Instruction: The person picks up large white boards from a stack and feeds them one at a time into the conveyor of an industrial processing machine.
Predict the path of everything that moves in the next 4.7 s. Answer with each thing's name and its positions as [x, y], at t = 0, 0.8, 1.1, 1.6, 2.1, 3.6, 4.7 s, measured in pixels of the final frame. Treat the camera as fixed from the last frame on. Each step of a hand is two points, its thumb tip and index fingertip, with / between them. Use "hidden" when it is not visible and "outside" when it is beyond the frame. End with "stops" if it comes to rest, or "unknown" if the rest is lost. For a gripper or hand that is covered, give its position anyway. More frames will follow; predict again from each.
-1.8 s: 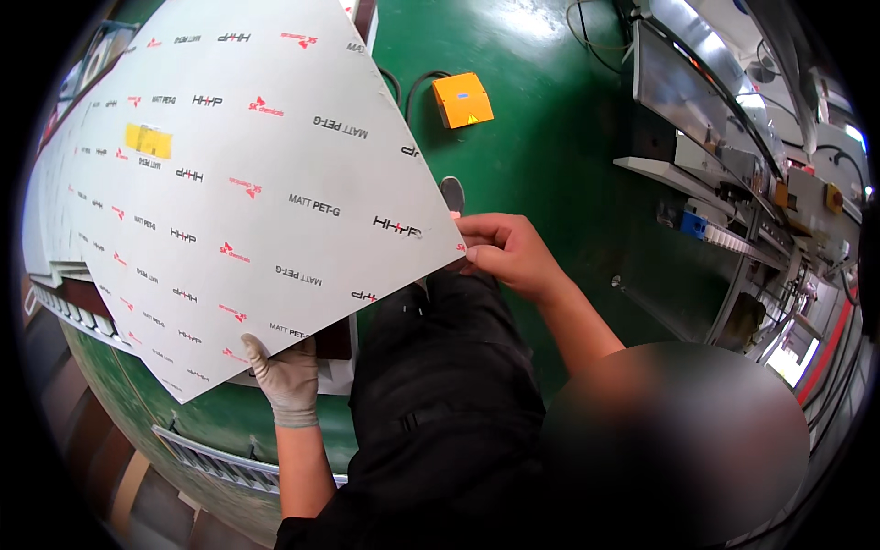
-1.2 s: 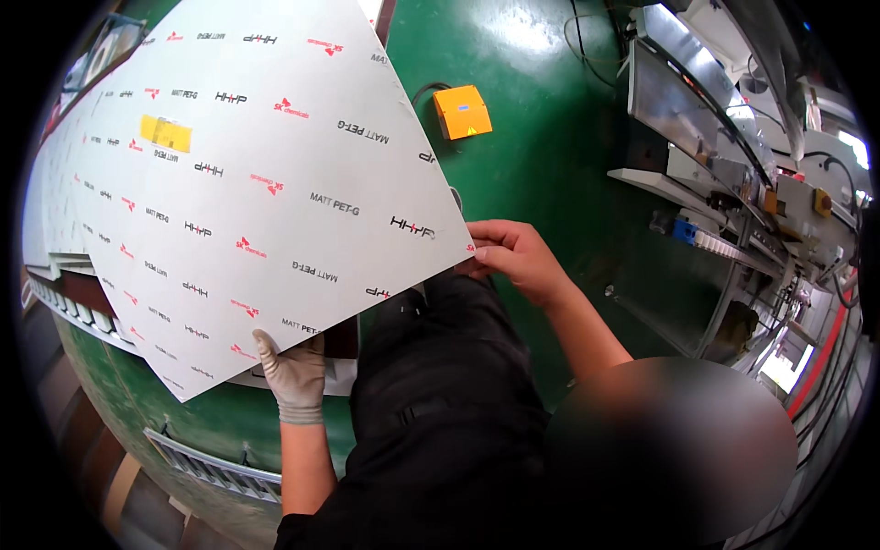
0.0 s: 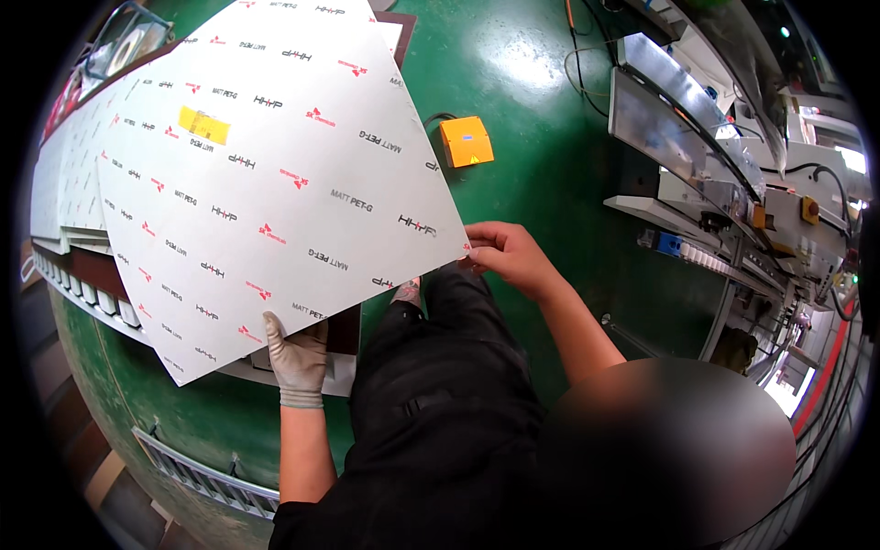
white board with yellow tape: [268, 186] hidden hidden hidden hidden [784, 357] hidden
left hand: [263, 315]/[282, 295] [156, 368]/[152, 376] [160, 337]/[184, 341] [146, 296]/[167, 291] [119, 286]/[140, 277] [488, 280]/[486, 297] [154, 198]/[177, 202]
right hand: [469, 250]/[456, 239] [409, 203]/[410, 209] [438, 245]/[454, 241] [411, 354]/[434, 351] [494, 439]/[475, 432] [596, 440]/[592, 388] [206, 228]/[220, 230]

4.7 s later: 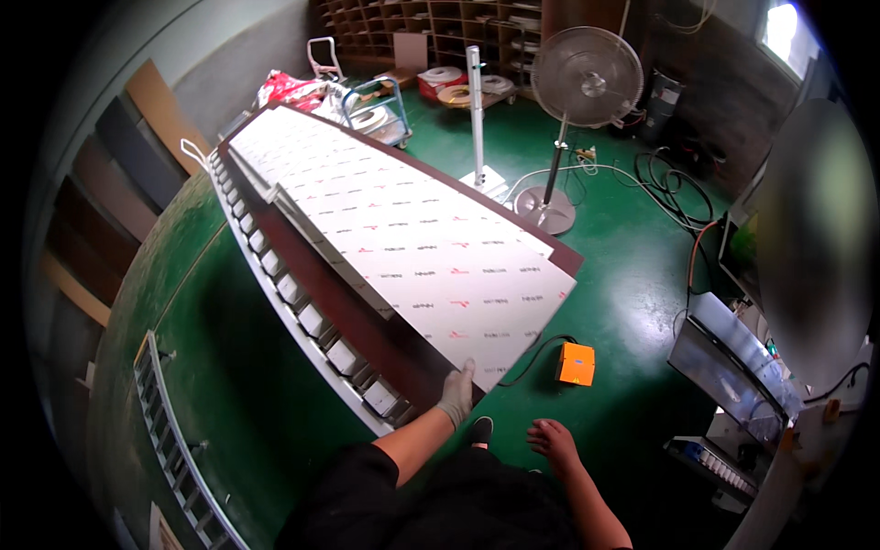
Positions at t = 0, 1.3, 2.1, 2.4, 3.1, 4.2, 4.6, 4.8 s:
long white printed board: [419, 261] [694, 416] [750, 416] [786, 430] [666, 414] [693, 422] [679, 419] [681, 415]
left hand: [469, 359]/[477, 372] [430, 339]/[452, 338] [486, 329]/[500, 338] [570, 371]/[573, 378] [654, 463]/[645, 477] [657, 388]/[672, 355] [629, 353]/[649, 328] [596, 331]/[615, 309]
right hand: [543, 423]/[535, 423] [709, 475]/[710, 480] [715, 475]/[723, 467] [721, 482]/[728, 473] [744, 505]/[752, 493] [706, 482]/[712, 473] [679, 449]/[683, 446] [656, 437]/[656, 433]

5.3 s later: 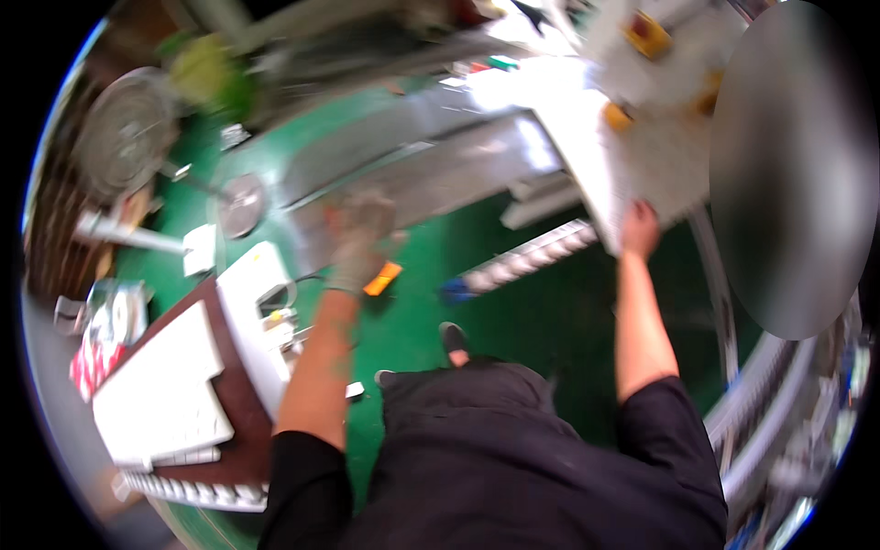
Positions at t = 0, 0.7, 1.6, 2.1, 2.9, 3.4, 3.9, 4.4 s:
long white printed board: [639, 137] [755, 146] [755, 146] [755, 146] [755, 146] [755, 146] hidden hidden
white printed board: [165, 410] [174, 402] [218, 394] [286, 352] [461, 223] [494, 212] [546, 190] [540, 187]
left hand: [393, 233]/[391, 203] [223, 420]/[230, 411] [230, 448]/[237, 434] [247, 432]/[252, 412] [336, 361]/[345, 338] [336, 386]/[350, 382] [470, 317]/[469, 312] [419, 212]/[412, 177]
right hand: [634, 205]/[638, 201] [484, 237]/[492, 236] [340, 372]/[343, 374] [479, 307]/[487, 312] [575, 247]/[562, 245] [616, 233]/[598, 227] [655, 224]/[640, 218] [606, 253]/[592, 250]

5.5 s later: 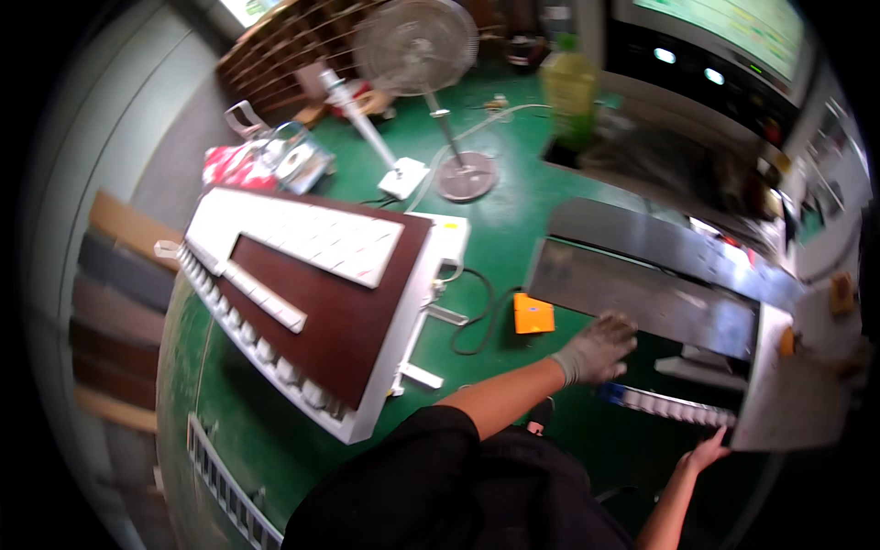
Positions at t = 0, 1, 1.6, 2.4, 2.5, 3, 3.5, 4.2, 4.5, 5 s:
white printed board with label: [213, 227] [213, 227] [213, 227] [213, 227] [213, 227] [213, 227] [232, 248] [234, 247] [252, 260] [316, 296]
wide white printed board: hidden hidden hidden hidden hidden hidden [230, 282] [230, 254] [250, 265] [304, 296]
white printed board: hidden hidden hidden hidden hidden hidden [223, 285] [221, 293] [235, 309] [272, 360]
left hand: [618, 369]/[633, 340] [352, 388]/[354, 384] [346, 518]/[354, 520] [242, 403]/[246, 408] [225, 368]/[229, 367] [226, 298]/[219, 292] [225, 299]/[219, 294] [223, 301]/[221, 302] [216, 302]/[221, 304] [255, 331]/[264, 330]
right hand: [726, 427]/[727, 422] [418, 347]/[418, 342] [326, 352]/[325, 329] [314, 355]/[323, 340] [315, 353]/[322, 337] [259, 296]/[267, 292] [219, 242]/[226, 248] [237, 254]/[245, 261] [267, 285]/[272, 291] [356, 348]/[364, 354]

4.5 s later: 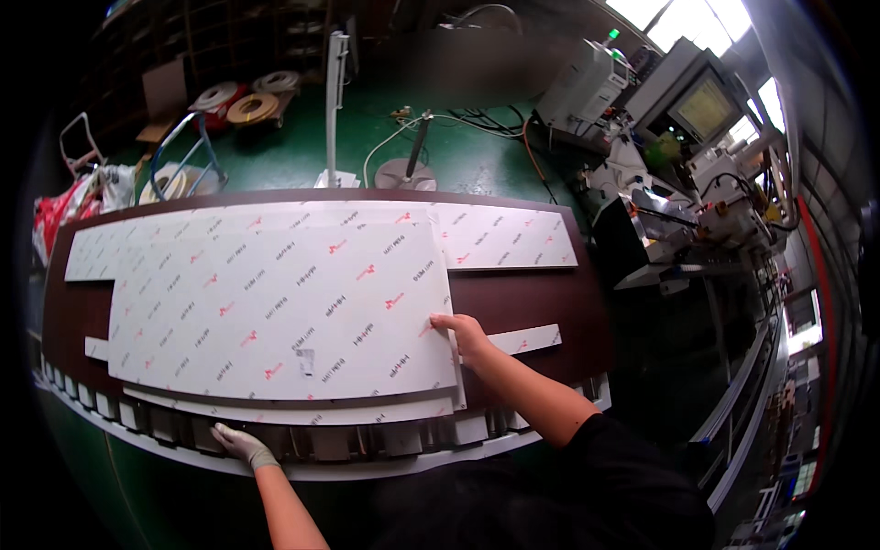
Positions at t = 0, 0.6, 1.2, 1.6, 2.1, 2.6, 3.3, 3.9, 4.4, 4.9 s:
white printed board with label: [282, 309] [484, 318] [517, 324] [559, 312] [585, 320] [606, 304] [648, 279] [679, 276] [690, 275] [655, 276]
wide white printed board: [296, 316] [476, 314] [315, 334] [249, 339] stops
white printed board: [303, 412] [508, 407] [442, 412] [367, 412] stops
left hand: [216, 427]/[212, 427] [422, 406]/[415, 400] [527, 383]/[519, 378] [569, 358]/[560, 357] [587, 374]/[587, 376] [581, 380]/[577, 378] [538, 402]/[527, 398] [525, 353]/[528, 346] [546, 338]/[542, 334] [600, 348]/[598, 355]
right hand: [430, 317]/[428, 326] [574, 320]/[568, 326] [592, 337]/[596, 319] [599, 389]/[588, 377] [625, 363]/[614, 359] [627, 331]/[617, 337] [680, 287]/[676, 292] [693, 308]/[695, 314] [684, 309]/[692, 313] [704, 308]/[707, 309]

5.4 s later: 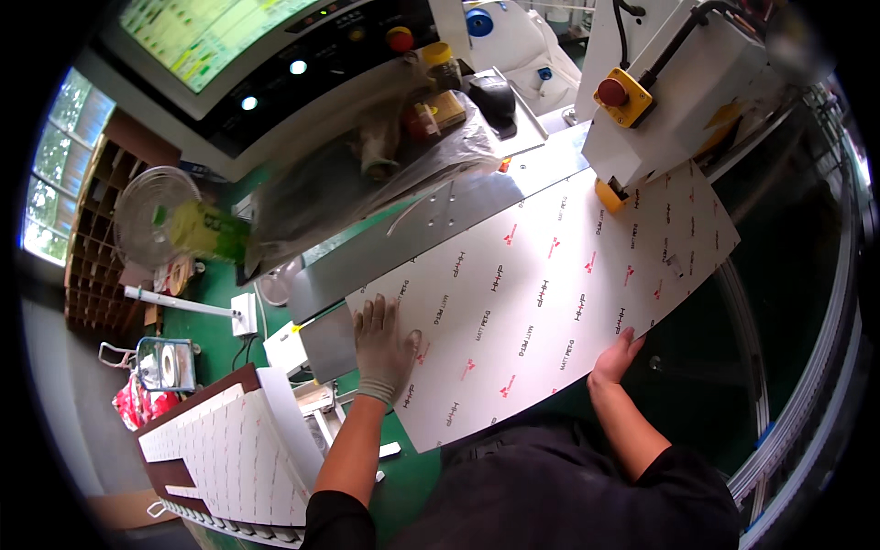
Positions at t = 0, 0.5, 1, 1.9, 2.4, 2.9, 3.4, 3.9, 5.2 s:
white printed board with label: [550, 289] [552, 297] [601, 260] [733, 234] stops
wide white printed board: [231, 465] [231, 465] [231, 465] [231, 465] [231, 465] [254, 474] [251, 477] [273, 471] [379, 385]
left hand: [413, 333]/[391, 300] [463, 306]/[444, 268] [442, 294]/[423, 263] [355, 437]/[350, 421] outside [290, 538]/[296, 543] [290, 545]/[309, 544] [275, 546]/[288, 546] [246, 525]/[255, 516]
right hand: [628, 330]/[639, 320] [672, 300]/[674, 289] [600, 339]/[612, 334] [422, 430]/[415, 414] [440, 387]/[442, 369] [434, 373]/[441, 368] [347, 502]/[348, 494] [318, 510]/[323, 509] [569, 412]/[560, 406]

